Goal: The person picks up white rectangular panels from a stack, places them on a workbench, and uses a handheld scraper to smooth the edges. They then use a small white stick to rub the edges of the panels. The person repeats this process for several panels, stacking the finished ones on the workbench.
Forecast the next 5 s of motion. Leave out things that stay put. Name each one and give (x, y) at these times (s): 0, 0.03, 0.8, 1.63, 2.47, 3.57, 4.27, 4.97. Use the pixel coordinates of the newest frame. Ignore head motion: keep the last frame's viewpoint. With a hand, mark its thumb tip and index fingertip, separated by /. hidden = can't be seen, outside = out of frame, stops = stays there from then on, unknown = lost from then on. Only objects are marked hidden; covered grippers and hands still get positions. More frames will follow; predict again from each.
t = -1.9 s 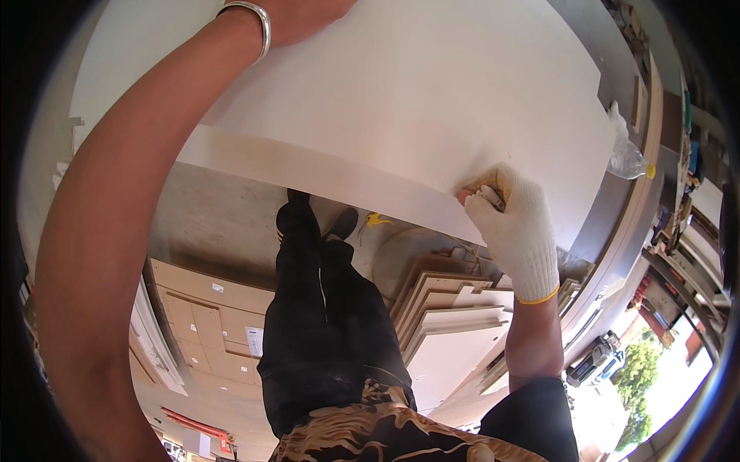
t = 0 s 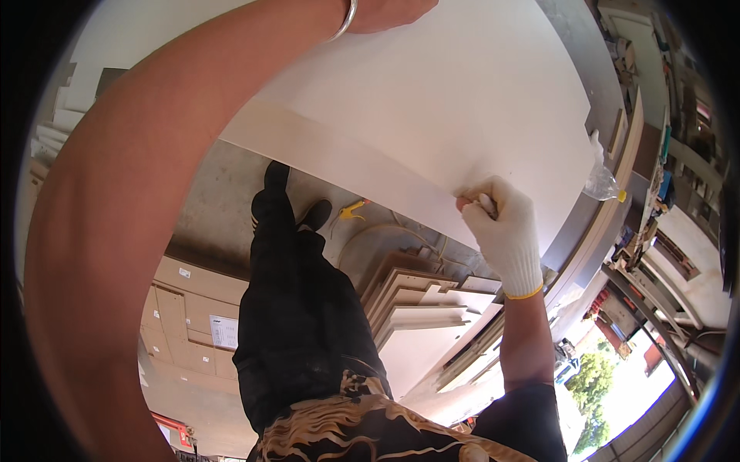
small white stick: (487, 204) (498, 203) (466, 196) hidden (460, 183) (465, 169) (278, 48) (116, 13)
left hand: outside outside outside outside outside (430, 4)/outside (468, 4)/outside outside
right hand: (478, 205)/(475, 203) (481, 205)/(477, 203) (462, 208)/(468, 182) (426, 211)/(415, 194) (447, 186)/(453, 191) (450, 157)/(450, 160) unknown

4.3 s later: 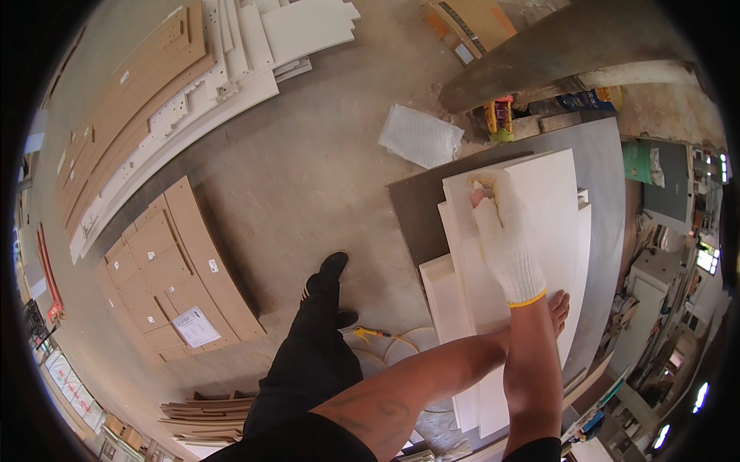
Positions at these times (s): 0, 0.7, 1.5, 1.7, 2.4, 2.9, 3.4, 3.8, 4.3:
small white stick: (496, 333) (491, 213) (488, 205) (498, 201) (491, 193) (501, 200) (490, 193) (509, 203) (460, 243)
left hand: (549, 323)/(564, 306) (559, 327)/(572, 307) (561, 334)/(573, 314) (561, 335)/(574, 315) (568, 337)/(579, 317) (569, 344)/(579, 325) (569, 351)/(577, 334) (553, 334)/(561, 318) (551, 331)/(557, 318)
right hand: (479, 194)/(471, 186) (480, 211)/(475, 194) (486, 211)/(476, 191) (489, 210)/(482, 194) (472, 202)/(475, 201) (481, 201)/(480, 202) (471, 198)/(474, 202) (480, 205)/(479, 204) (449, 239)/(454, 242)

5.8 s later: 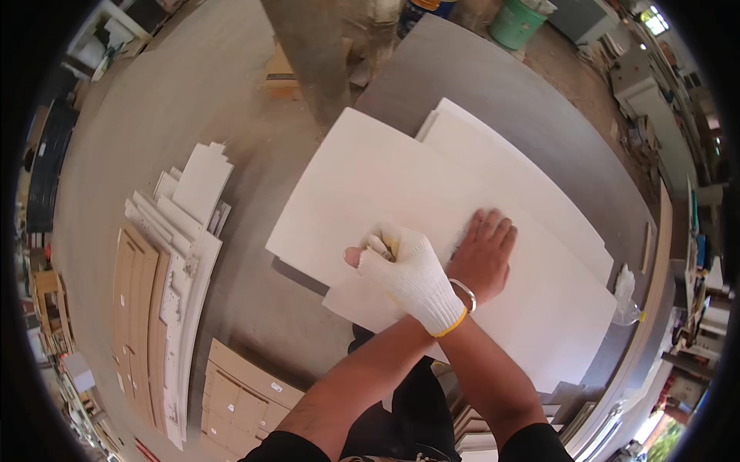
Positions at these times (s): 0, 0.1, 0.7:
small white stick: (379, 246) (407, 254) (544, 377)
left hand: (504, 256)/(511, 226) (501, 257)/(510, 228) (544, 273)/(561, 256)
right hand: (347, 254)/(357, 258) (385, 268)/(396, 273) (541, 377)/(537, 376)

